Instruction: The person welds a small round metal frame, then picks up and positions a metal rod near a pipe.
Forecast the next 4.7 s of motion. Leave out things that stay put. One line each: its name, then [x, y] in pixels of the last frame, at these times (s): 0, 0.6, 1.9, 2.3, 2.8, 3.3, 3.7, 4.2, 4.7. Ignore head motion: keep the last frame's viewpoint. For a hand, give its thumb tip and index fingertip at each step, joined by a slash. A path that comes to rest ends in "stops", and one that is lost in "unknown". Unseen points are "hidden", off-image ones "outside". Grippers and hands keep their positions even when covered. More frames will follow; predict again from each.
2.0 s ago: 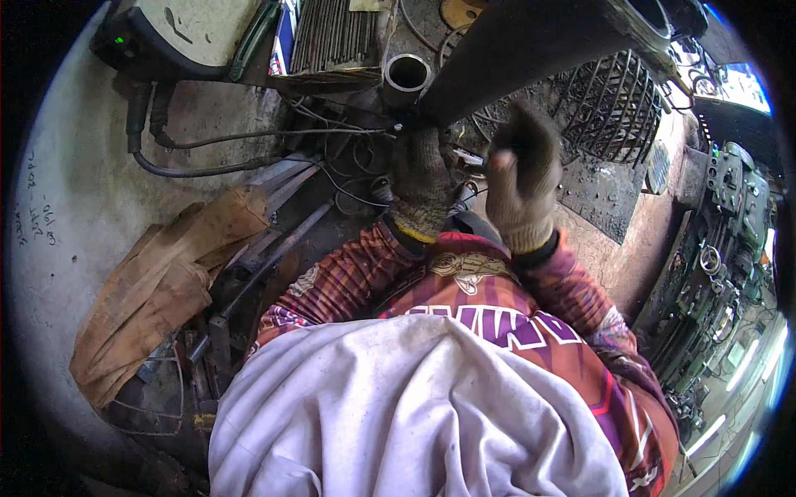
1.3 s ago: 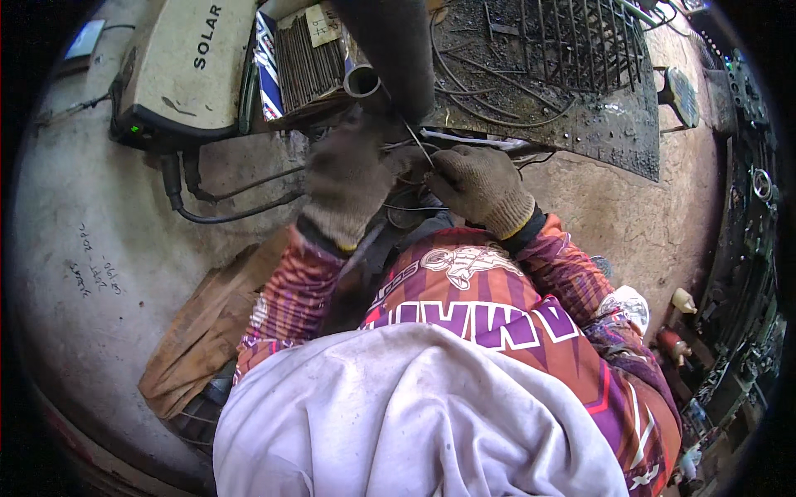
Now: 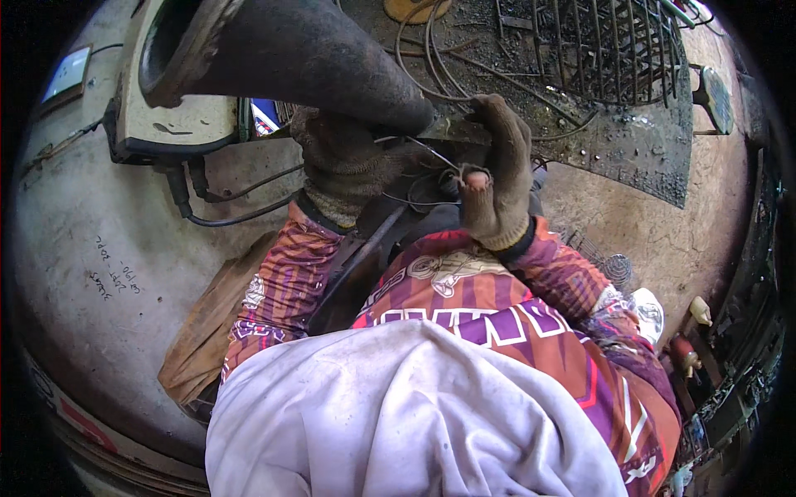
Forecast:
thin metal rod: [420, 144] hidden [437, 141] [415, 144] [438, 138] [433, 129] stops
left hand: [427, 153]/[397, 96] [432, 143]/[369, 87] [422, 145]/[397, 101] [411, 157]/[382, 125] [422, 131]/[424, 129] [413, 126]/[420, 119] [413, 127]/[416, 116] [418, 125]/[425, 120] [413, 142]/[393, 118]
right hand: [461, 184]/[486, 105] [464, 96]/[476, 57] [475, 149]/[482, 137] [471, 157]/[467, 144] [480, 154]/[477, 137] [479, 136]/[483, 119] [483, 138]/[484, 129] [484, 132]/[487, 120] [481, 133]/[483, 119]

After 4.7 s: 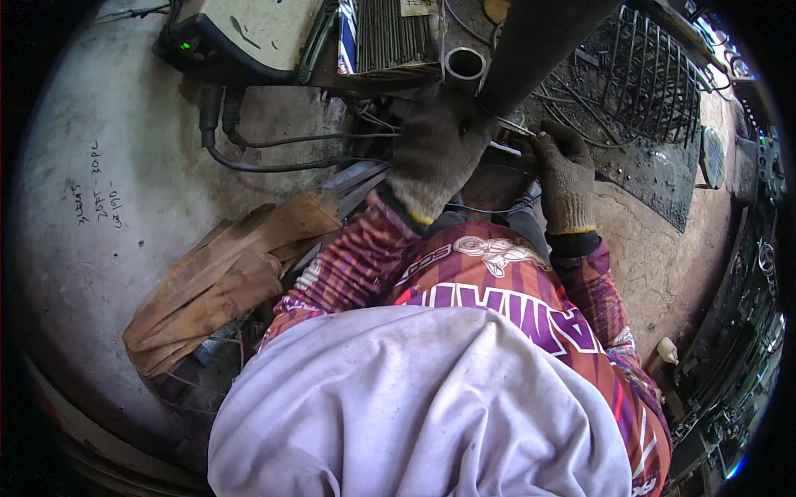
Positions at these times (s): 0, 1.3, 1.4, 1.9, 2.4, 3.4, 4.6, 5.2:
thin metal rod: [506, 123] [512, 124] hidden hidden hidden [500, 114] [441, 123] [472, 151]
left hand: [488, 125]/[470, 100] [502, 122]/[490, 78] [502, 119]/[496, 78] [487, 124]/[489, 78] [470, 123]/[469, 88] [486, 120]/[488, 101] [462, 154]/[458, 152] [465, 146]/[475, 142]
right hand: [541, 134]/[539, 124] [576, 107]/[570, 77] [577, 102]/[566, 73] [568, 66]/[540, 44] [545, 41]/[492, 31] [573, 41]/[540, 26] [565, 124]/[546, 111] [508, 157]/[495, 157]

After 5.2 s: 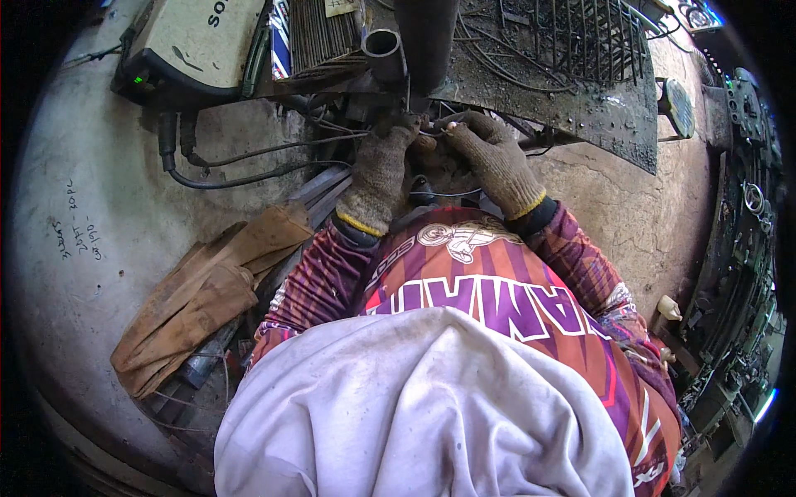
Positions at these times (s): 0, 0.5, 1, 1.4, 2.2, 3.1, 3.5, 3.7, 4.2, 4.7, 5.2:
thin metal rod: [417, 129] [428, 114] [438, 107] [440, 105] [435, 105] [426, 98] [430, 98] [432, 98] [436, 98] hidden hidden
left hand: [408, 126]/[420, 121] [411, 100]/[424, 99] [417, 96]/[428, 96] [420, 97]/[427, 94] [424, 99]/[402, 27] [428, 107]/[429, 48] [429, 117]/[416, 68] [435, 129]/[416, 79] [438, 113]/[416, 48] [439, 119]/[410, 49] [443, 104]/[415, 43]
right hand: [451, 128]/[441, 132] [449, 101]/[439, 109] [454, 99]/[445, 104] [453, 101]/[447, 103] [450, 96]/[442, 96] [490, 71]/[487, 48] [485, 44]/[443, 37] [483, 36]/[428, 39] [521, 56]/[475, 29] [496, 38]/[439, 26] [496, 21]/[425, 14]

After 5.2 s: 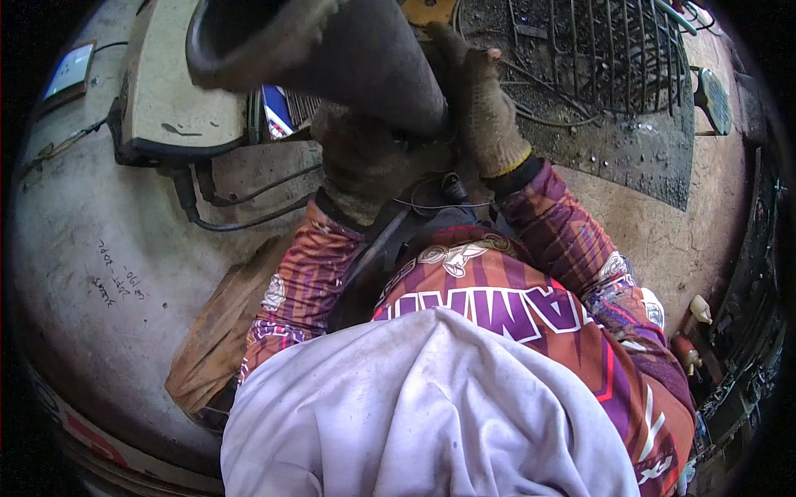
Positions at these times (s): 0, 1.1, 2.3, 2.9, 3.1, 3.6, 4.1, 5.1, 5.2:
thin metal rod: hidden [454, 139] hidden hidden hidden [441, 131] [447, 138] [443, 193] [445, 195]
left hand: [452, 150]/[415, 85] [447, 149]/[408, 75] [450, 146]/[413, 95] [455, 152]/[414, 96] [451, 143]/[409, 85] [448, 139]/[388, 85] [423, 128]/[423, 114] [408, 184]/[419, 156] [412, 186]/[423, 156]
right hand: [504, 56]/[428, 36] [518, 97]/[507, 64] [579, 75]/[488, 30] [443, 82]/[414, 41] [437, 65]/[409, 51] [457, 91]/[458, 81] [464, 110]/[459, 98] [480, 174]/[466, 148] [477, 178]/[465, 151]

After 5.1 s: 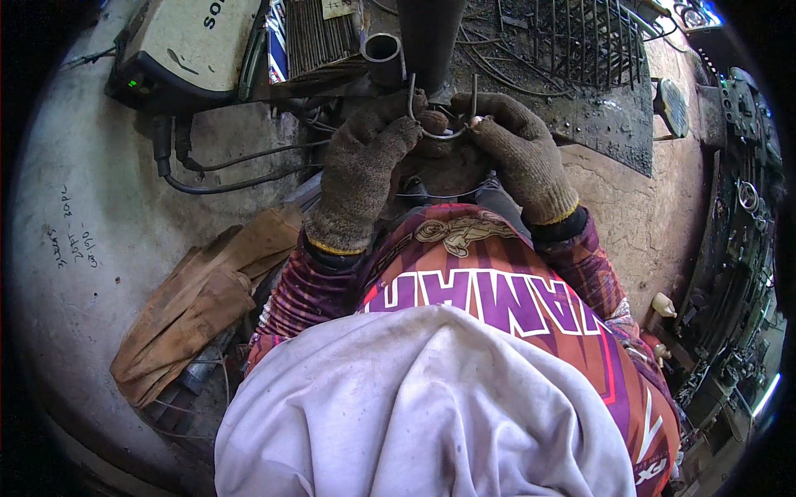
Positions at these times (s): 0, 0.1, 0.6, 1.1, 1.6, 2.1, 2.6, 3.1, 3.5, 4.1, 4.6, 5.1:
thin metal rod: [440, 138] [442, 139] [447, 140] [450, 143] [416, 160] [439, 155] [436, 149] [406, 149] [382, 114] [377, 103] [374, 108] [371, 115]
left hand: [411, 121]/[421, 101] [414, 123]/[424, 102] [415, 133]/[428, 98] [417, 128]/[430, 98] [418, 134]/[437, 124] [419, 123]/[447, 130] [402, 108]/[416, 99] [387, 114]/[400, 109] [360, 94]/[371, 78] [363, 76]/[366, 75] [369, 94]/[376, 89] [369, 81]/[369, 80]
right hand: [475, 120]/[460, 103] [474, 123]/[459, 105] [483, 124]/[465, 103] [496, 127]/[474, 101] [480, 121]/[459, 102] [473, 116]/[458, 122] [493, 93]/[462, 108] [438, 128]/[428, 134] [405, 104]/[400, 109] [396, 97]/[384, 108] [396, 112]/[395, 123] [399, 107]/[394, 113]

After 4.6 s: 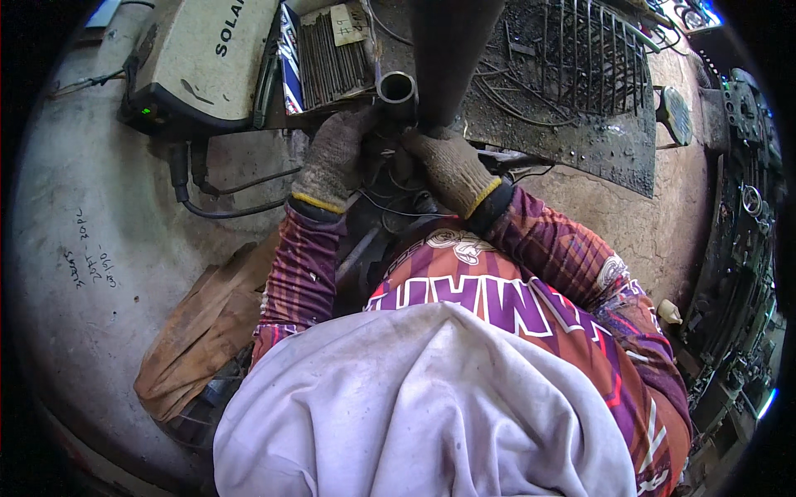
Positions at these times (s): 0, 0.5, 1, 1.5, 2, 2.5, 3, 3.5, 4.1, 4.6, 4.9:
thin metal rod: [387, 138] [385, 146] [383, 155] [461, 154] [626, 144] [683, 165] [560, 134] [455, 142] [469, 143] [467, 202] [464, 190]
left hand: [382, 123]/[388, 117] [382, 109]/[381, 106] [340, 127]/[349, 115] [436, 175]/[461, 161] [580, 197]/[578, 185] [650, 204]/[646, 188] [525, 194]/[529, 183] [428, 189]/[437, 182] [431, 182]/[438, 170] [426, 168]/[426, 145] [429, 176]/[436, 164]
right hand: [408, 141]/[407, 151] [411, 136]/[406, 141] [403, 157]/[399, 156] [510, 179]/[502, 159] [628, 217]/[619, 180] [676, 220]/[667, 190] [591, 190]/[567, 173] [499, 177]/[481, 171] [512, 162]/[489, 169] [495, 177]/[479, 174] [490, 171]/[475, 167]

